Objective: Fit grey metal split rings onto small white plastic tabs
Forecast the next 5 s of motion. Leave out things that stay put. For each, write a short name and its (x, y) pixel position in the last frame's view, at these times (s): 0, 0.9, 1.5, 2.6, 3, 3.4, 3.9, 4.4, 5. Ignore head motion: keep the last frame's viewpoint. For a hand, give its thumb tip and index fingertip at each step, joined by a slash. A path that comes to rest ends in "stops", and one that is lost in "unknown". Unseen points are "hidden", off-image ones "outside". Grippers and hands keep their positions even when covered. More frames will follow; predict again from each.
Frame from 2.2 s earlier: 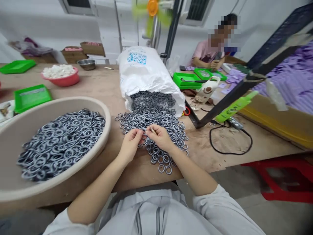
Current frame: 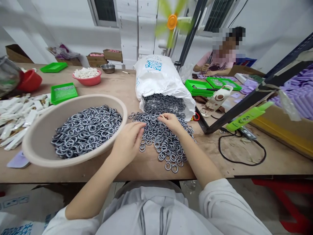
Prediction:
small white-handled knife: (163, 117) (165, 127) (158, 132) (165, 126) (166, 125) (164, 129) stops
left hand: (143, 130)/(147, 124) (159, 127)/(155, 133) (155, 124)/(152, 133) (150, 128)/(148, 130) (108, 121)/(97, 114) (158, 125)/(158, 133) (158, 126)/(158, 133) (158, 127)/(155, 132) (158, 126)/(155, 132)
right hand: (157, 118)/(159, 122) (159, 127)/(158, 129) (154, 132)/(157, 137) (161, 125)/(163, 125) (162, 125)/(164, 128) (156, 129)/(162, 133) (155, 133)/(155, 127) (154, 131)/(155, 126) (154, 132)/(156, 128)

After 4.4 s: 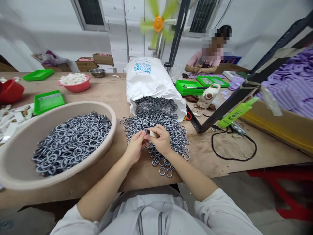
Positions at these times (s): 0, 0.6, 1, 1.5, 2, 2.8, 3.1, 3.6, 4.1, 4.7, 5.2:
small white-handled knife: (152, 134) (154, 134) (151, 134) (149, 138) (156, 130) (158, 131) (158, 132) (159, 127) (156, 132) (154, 134) (154, 134)
left hand: (148, 132)/(146, 137) (148, 131)/(146, 137) (148, 132)/(148, 137) (145, 130)/(143, 137) (150, 134)/(148, 143) (81, 128)/(83, 123) (104, 131)/(104, 127) (149, 144)/(150, 139) (149, 134)/(151, 141) (150, 135)/(148, 140) (150, 135)/(148, 140)
right hand: (145, 136)/(145, 130) (145, 137)/(147, 133) (145, 137)/(146, 133) (144, 139)/(148, 142) (150, 131)/(152, 133) (155, 131)/(158, 133) (154, 133)/(157, 134) (155, 127)/(157, 131) (149, 131)/(149, 135) (146, 136)/(145, 135) (146, 134)/(149, 140)

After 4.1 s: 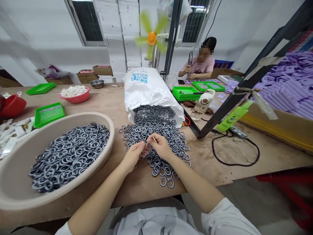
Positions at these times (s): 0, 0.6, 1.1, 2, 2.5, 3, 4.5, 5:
small white-handled knife: (155, 140) (152, 142) (152, 142) stops
right hand: (147, 140)/(148, 143) (144, 145)/(144, 144) (144, 143)/(148, 149) (143, 144)/(147, 148) (141, 149)/(141, 143) (142, 146)/(143, 146) stops

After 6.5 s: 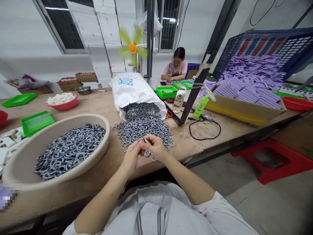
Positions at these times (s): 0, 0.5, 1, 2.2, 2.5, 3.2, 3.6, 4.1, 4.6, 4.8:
small white-handled knife: (147, 141) (150, 140) (152, 139) (154, 143) (152, 141) (137, 129) (138, 134) (138, 134) (140, 131) (146, 129)
grey ring: (143, 140) (147, 144) (142, 145) (137, 144) (138, 143) (134, 129) (133, 133) (133, 133) (135, 132) (137, 138)
left hand: (145, 141)/(145, 144) (150, 141)/(148, 149) (143, 140)/(141, 149) (138, 140)/(137, 149) (139, 140)/(138, 148) (134, 129)/(136, 134) (133, 129)/(132, 136) (133, 129)/(132, 136) (135, 130)/(135, 138) (137, 135)/(136, 145)
right hand: (140, 146)/(141, 144) (152, 140)/(150, 138) (146, 138)/(150, 143) (149, 141)/(150, 144) (145, 140)/(144, 140) (131, 130)/(133, 132) (133, 135)/(138, 138) (133, 136)/(137, 140) (135, 131)/(139, 133) (139, 132)/(143, 136)

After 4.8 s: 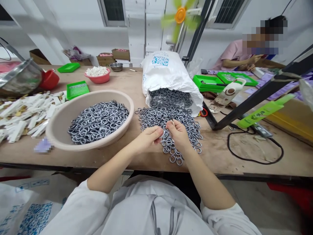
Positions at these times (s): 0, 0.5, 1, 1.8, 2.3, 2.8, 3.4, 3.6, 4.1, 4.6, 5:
small white-handled knife: (174, 123) (212, 145) (215, 153) (215, 153) (215, 153) (215, 153) (214, 149) (212, 144) (211, 139) (197, 134) (185, 129)
left hand: (164, 127)/(158, 138) (126, 116)/(125, 108) (152, 134)/(147, 124) (153, 117)/(145, 117) (153, 114)/(145, 112) (152, 117)/(145, 118) (153, 108)/(146, 112) (153, 112)/(146, 117) (146, 143)/(144, 138) (146, 144)/(144, 141) (142, 138)/(141, 139)
right hand: (165, 124)/(167, 130) (213, 148)/(213, 140) (195, 187)/(194, 182) (193, 185)/(190, 185) (192, 183)/(190, 182) (192, 180)/(191, 177) (217, 152)/(220, 147) (214, 148)/(214, 142) (209, 142)/(205, 139) (193, 121)/(188, 127) (182, 107)/(178, 115)

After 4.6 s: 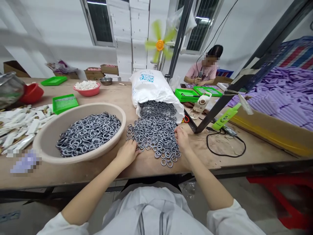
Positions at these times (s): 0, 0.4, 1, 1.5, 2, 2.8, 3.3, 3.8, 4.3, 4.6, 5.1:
small white-handled knife: (182, 137) (172, 133) (155, 128) (155, 130) hidden hidden (151, 134) (155, 128) (152, 124) (159, 126) (157, 127)
grey ring: hidden hidden (145, 129) (149, 130) (150, 130) (148, 132) (146, 132) (151, 138) hidden hidden hidden
left hand: (139, 151)/(136, 148) (134, 145)/(133, 147) (147, 129)/(147, 133) (150, 130)/(149, 135) (153, 133)/(152, 136) (149, 129)/(147, 136) (149, 130)/(146, 135) (153, 135)/(151, 144) (104, 126)/(104, 126) (149, 129)/(150, 133) (151, 127)/(150, 134)
right hand: (177, 126)/(174, 132) (167, 115)/(165, 122) (149, 128)/(152, 131) (149, 129)/(152, 133) (150, 129)/(152, 136) (152, 127)/(152, 133) (148, 135)/(151, 139) (150, 129)/(152, 133) (150, 126)/(152, 126) (152, 124)/(154, 129) (153, 125)/(152, 129)

